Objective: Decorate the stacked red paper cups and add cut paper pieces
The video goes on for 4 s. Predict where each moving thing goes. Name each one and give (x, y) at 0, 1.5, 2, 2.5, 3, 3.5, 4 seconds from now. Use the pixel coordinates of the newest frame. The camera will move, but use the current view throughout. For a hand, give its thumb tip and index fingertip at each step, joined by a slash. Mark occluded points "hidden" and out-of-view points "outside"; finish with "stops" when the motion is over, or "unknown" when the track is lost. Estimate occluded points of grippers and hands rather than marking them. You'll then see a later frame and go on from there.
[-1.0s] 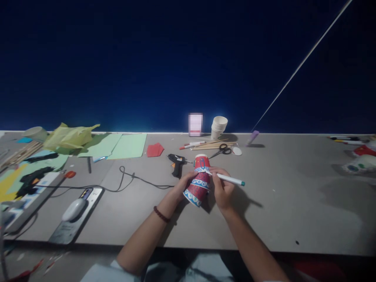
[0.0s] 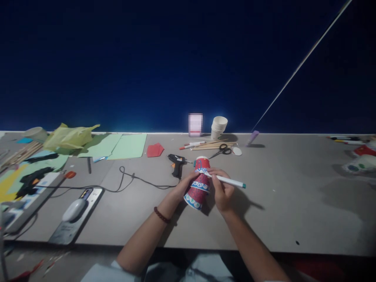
left hand: (201, 172)/(204, 171) (199, 171)/(203, 174) (200, 172)/(203, 172) (200, 171)/(203, 170) (198, 172)/(202, 175) (199, 171)/(203, 174) (194, 168)/(201, 171)

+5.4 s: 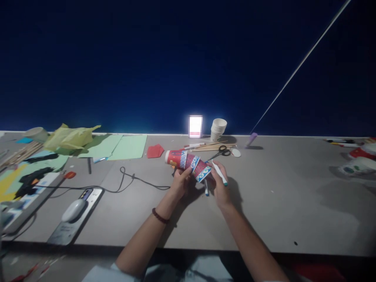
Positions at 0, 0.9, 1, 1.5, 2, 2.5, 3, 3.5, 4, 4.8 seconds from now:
stacked red paper cups: (189, 164) (188, 175) (180, 172) (190, 170) (191, 175) (191, 193) (187, 196) stops
white marker with teal end: (219, 173) (240, 165) (223, 161) (228, 165) (233, 170) (222, 168) (217, 166) (219, 169) (215, 172) (219, 166)
teal marker cap: hidden hidden hidden hidden (221, 163) (209, 162) (207, 165) (192, 163) (198, 169) (216, 164)
left hand: (193, 167)/(189, 162) (181, 168)/(203, 168) (172, 165)/(197, 161) (190, 168)/(195, 162) (197, 172)/(197, 168) (197, 191)/(187, 170) (207, 172)/(209, 168) (192, 164)/(190, 161) (198, 170)/(197, 167) (189, 162)/(192, 160)
right hand: (212, 169)/(213, 163) (228, 158)/(228, 155) (215, 160)/(215, 156) (198, 167)/(195, 160) (220, 165)/(226, 161) (208, 167)/(215, 157) (204, 168)/(210, 158) (222, 162)/(210, 163) (214, 164)/(203, 165) (217, 169)/(219, 158)

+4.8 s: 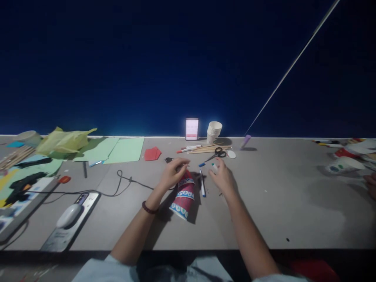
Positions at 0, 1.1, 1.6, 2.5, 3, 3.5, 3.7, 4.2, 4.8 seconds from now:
white marker with blue end: (203, 185) (205, 169) (192, 161) (197, 162) (197, 164) (197, 165) (196, 166) (197, 168) (201, 168)
blue marker cap: (201, 164) (201, 164) (202, 165) (209, 160) (209, 162) (207, 164) (203, 166) (205, 168) (209, 167)
left hand: (186, 164)/(189, 162) (193, 171)/(194, 166) (189, 166)/(191, 164) (189, 166)/(191, 164) (189, 167)/(192, 165) (190, 167)/(193, 165) (189, 167)/(192, 166) (190, 168)/(193, 168) (195, 170)/(198, 167)
right hand: (213, 170)/(215, 159) (207, 165)/(213, 156) (207, 167)/(204, 157) (212, 162)/(214, 158) (210, 162)/(211, 159) (207, 164)/(207, 161) (205, 165)/(205, 163) (206, 167)/(206, 167) (212, 163)/(213, 165)

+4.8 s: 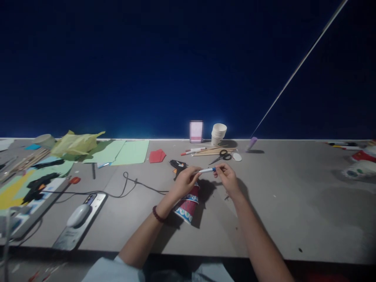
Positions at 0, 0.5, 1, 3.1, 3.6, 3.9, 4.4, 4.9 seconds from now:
stacked red paper cups: (189, 203) (189, 197) (198, 188) (201, 176) stops
black-handled scissors: (222, 157) (222, 157) (222, 157) hidden (235, 162) (236, 163) (238, 163) (217, 151)
round white paper cup base: (237, 157) (237, 157) (237, 157) (237, 157) (237, 157) (234, 157) (234, 156) (195, 147)
left hand: (200, 173)/(202, 170) (193, 208)/(194, 185) (201, 199)/(203, 179) (188, 173)/(193, 171) (188, 173)/(193, 173) (188, 174)/(194, 172) (187, 171)/(193, 171) (202, 146)/(202, 141)
right hand: (217, 166)/(217, 168) (214, 171)/(215, 173) (219, 169)/(217, 170) (234, 159)/(234, 163) (233, 161)/(231, 162) (233, 160)/(231, 162) (233, 157)/(232, 162) (220, 155)/(205, 152)

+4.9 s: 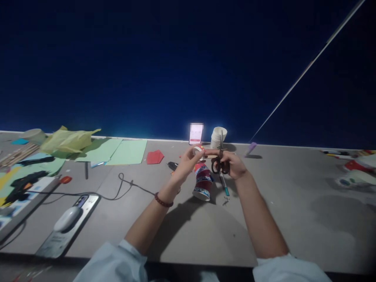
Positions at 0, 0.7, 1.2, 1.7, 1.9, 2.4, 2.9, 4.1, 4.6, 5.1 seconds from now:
black-handled scissors: (221, 156) (217, 154) (217, 154) (213, 152) (209, 162) stops
round white paper cup base: (198, 151) (198, 155) (200, 156) (191, 147) stops
left hand: (205, 150)/(204, 144) (202, 160)/(204, 148) (204, 163)/(205, 145) (193, 147)/(192, 145) (190, 145)/(187, 144) (192, 147)/(187, 144) (195, 149)/(190, 145) stops
right hand: (222, 160)/(207, 156) (214, 149)/(206, 144) (207, 164)/(202, 146) (208, 163)/(213, 151) (205, 173)/(208, 158) (205, 176)/(210, 162) stops

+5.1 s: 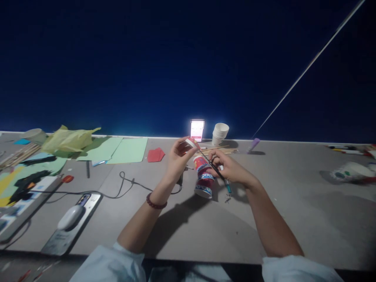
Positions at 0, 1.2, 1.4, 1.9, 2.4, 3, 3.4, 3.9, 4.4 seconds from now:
black-handled scissors: (209, 161) (209, 161) (212, 162) (216, 161) stops
round white paper cup base: (192, 143) (188, 141) (185, 138) (193, 140) (195, 142) stops
left hand: (197, 148)/(190, 139) (192, 145)/(181, 134) (188, 141)/(181, 135) (191, 144)/(191, 139) (194, 146)/(195, 142) (193, 145)/(194, 141) (191, 144)/(189, 140) (195, 148)/(189, 140) (195, 149)/(193, 144)
right hand: (206, 171)/(209, 161) (205, 173)/(210, 160) (211, 173)/(212, 162) (218, 172)/(218, 161) (217, 172)/(219, 160) (216, 169)/(219, 162) (215, 169)/(219, 161) (216, 170)/(217, 161) (217, 170)/(220, 162)

